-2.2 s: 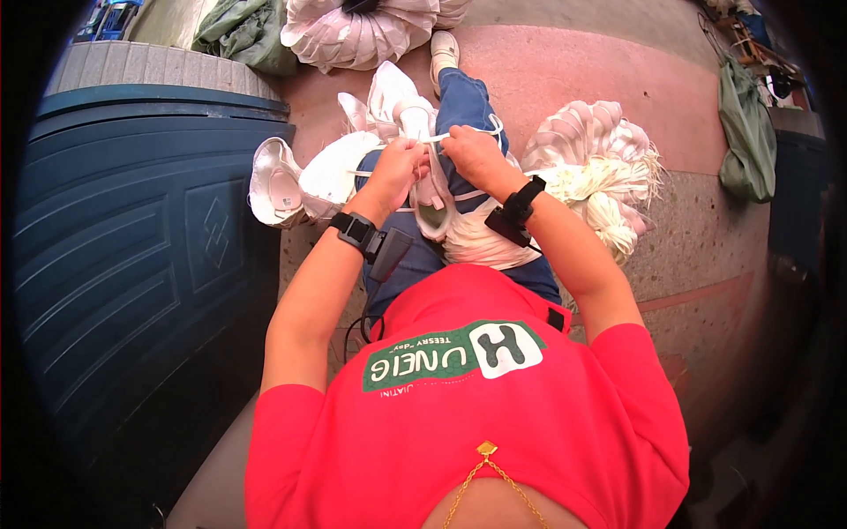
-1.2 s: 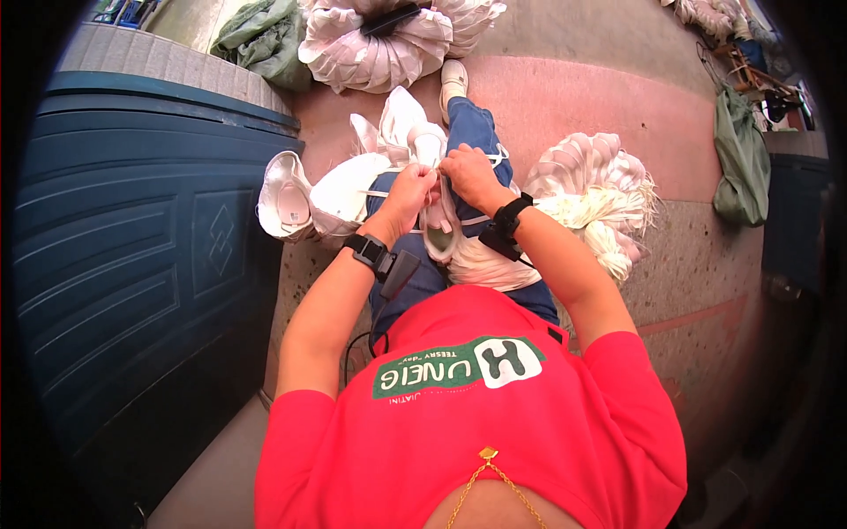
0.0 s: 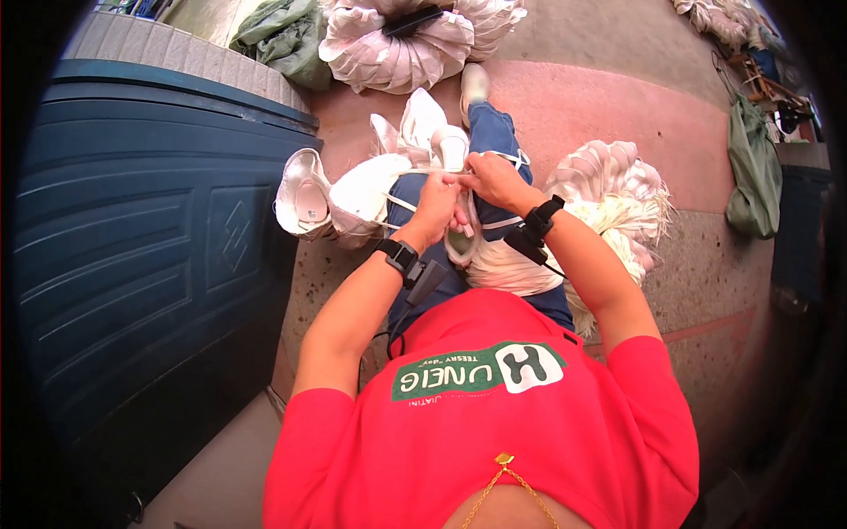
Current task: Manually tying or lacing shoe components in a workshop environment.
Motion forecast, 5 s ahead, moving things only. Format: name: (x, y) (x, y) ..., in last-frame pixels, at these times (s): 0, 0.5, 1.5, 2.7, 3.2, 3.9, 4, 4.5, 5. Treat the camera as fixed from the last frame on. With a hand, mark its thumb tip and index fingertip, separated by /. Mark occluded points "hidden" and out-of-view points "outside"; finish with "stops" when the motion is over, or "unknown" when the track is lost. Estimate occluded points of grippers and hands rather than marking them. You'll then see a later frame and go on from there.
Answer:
flat white shoelace: (450, 172) (463, 166) (509, 155) (507, 155) (459, 186) (548, 183) (540, 180) (483, 170) (508, 175)
left hand: (460, 183)/(459, 183) (441, 179)/(443, 172) (465, 199)/(474, 200) (457, 184)/(455, 185) (434, 216)/(426, 215) (445, 160)/(445, 155) (450, 153)/(452, 156) (466, 168)/(466, 162) (482, 174)/(468, 162)
right hand: (468, 175)/(472, 171) (468, 187)/(472, 176) (460, 183)/(464, 179) (467, 178)/(468, 168) (472, 181)/(470, 171) (802, 225)/(801, 217) (758, 198)/(754, 189) (482, 171)/(479, 162) (461, 215)/(472, 219)

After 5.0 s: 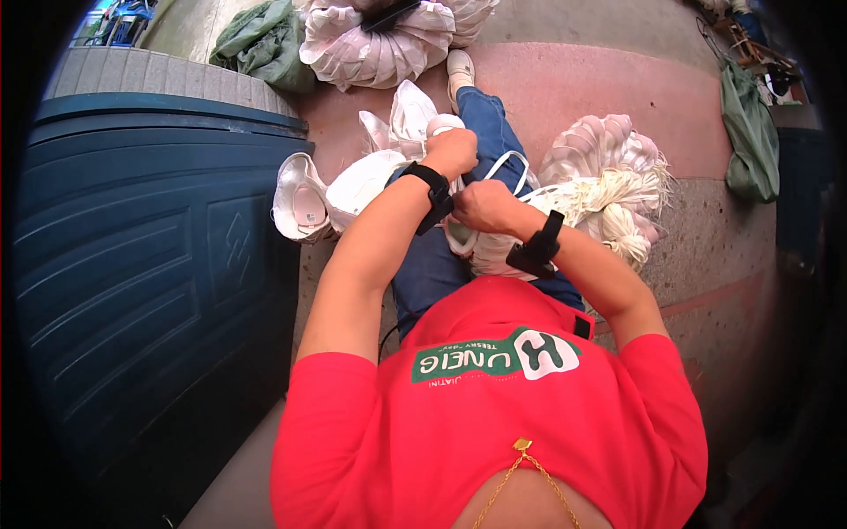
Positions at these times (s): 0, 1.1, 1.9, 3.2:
white and pink shoe upper: (453, 192) (449, 189) (450, 194) (436, 219)
flat white shoelace: (503, 159) (441, 153) (448, 169) (464, 178)
left hand: (476, 160)/(461, 150) (436, 164)/(434, 167) (442, 178)/(439, 168) (476, 154)/(479, 134)
right hand: (459, 204)/(471, 207) (448, 152)/(461, 153) (455, 173)/(457, 169) (503, 147)/(512, 161)

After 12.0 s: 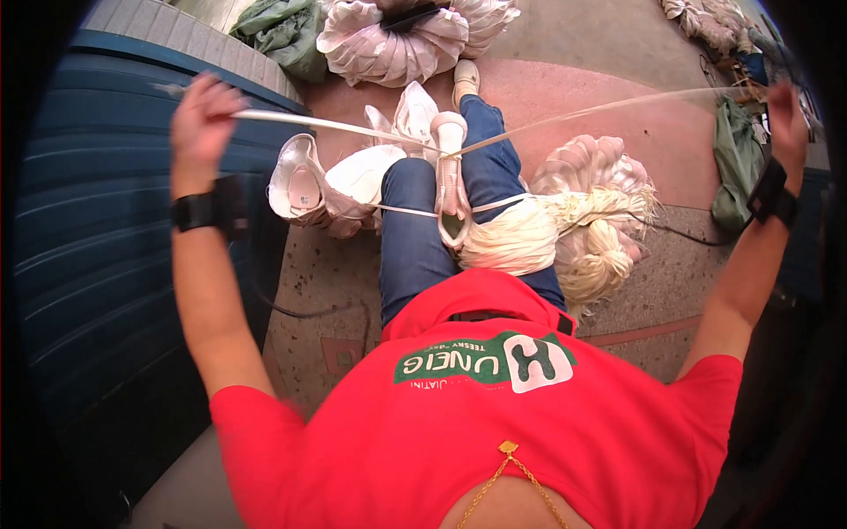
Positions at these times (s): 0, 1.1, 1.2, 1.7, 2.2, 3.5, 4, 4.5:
flat white shoelace: (451, 155) (448, 158) (448, 157) (455, 155) (450, 157) (479, 147) (551, 149) (537, 146)
left hand: (212, 75)/(200, 100) (428, 171)/(429, 175) (432, 170)/(431, 174) (438, 167)/(436, 167) (439, 177)/(429, 177) (440, 150)/(435, 148) (468, 159)/(468, 155) (428, 154)/(435, 144)

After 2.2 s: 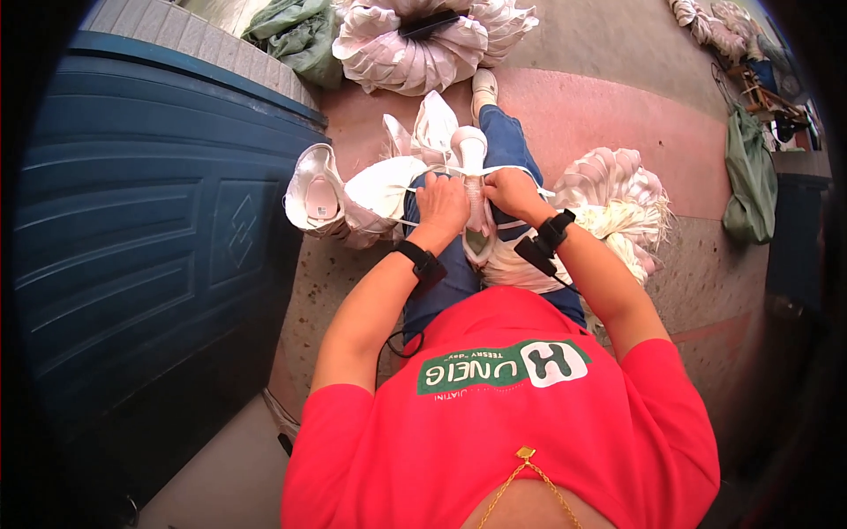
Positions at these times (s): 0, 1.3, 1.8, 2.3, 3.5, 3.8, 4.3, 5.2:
flat white shoelace: (474, 172) (503, 163) (581, 170) (568, 168) (482, 171) (560, 186) (560, 148) (449, 182)
left hand: (464, 193)/(453, 192) (464, 165)/(460, 163) (492, 174)/(492, 169) (452, 169)/(459, 158) (422, 168)/(420, 159) (454, 177)/(454, 175) (508, 195)/(513, 185) (199, 139)/(215, 141)
right hand: (486, 187)/(492, 189) (477, 192)/(476, 188) (797, 155)/(801, 146) (774, 118)/(774, 115) (585, 126)/(584, 151) unknown

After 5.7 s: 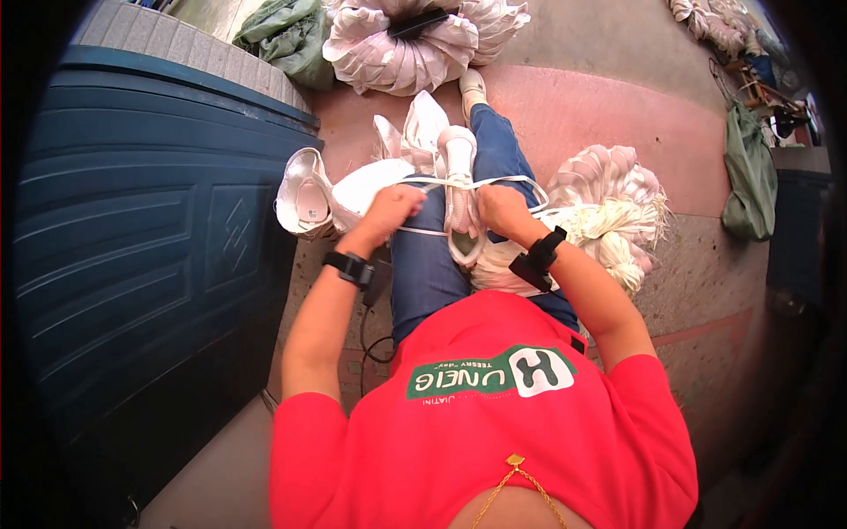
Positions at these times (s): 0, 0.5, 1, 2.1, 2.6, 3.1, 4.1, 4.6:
flat white shoelace: (459, 184) (458, 181) (462, 181) (492, 179) (499, 178) (499, 169) (575, 172) (532, 175)
left hand: (413, 196)/(418, 201) (434, 197)/(434, 202) (443, 191)/(441, 197) (474, 181)/(468, 178) (475, 186)/(471, 182) (461, 178)/(460, 172) (489, 179)/(492, 167) (438, 177)/(447, 166)
right hand: (483, 198)/(489, 201) (479, 196)/(482, 195) (482, 194)/(491, 196) (487, 199)/(495, 200) (486, 200)/(489, 196) (474, 204)/(478, 199) (803, 158)/(801, 143) (705, 104)/(699, 102)

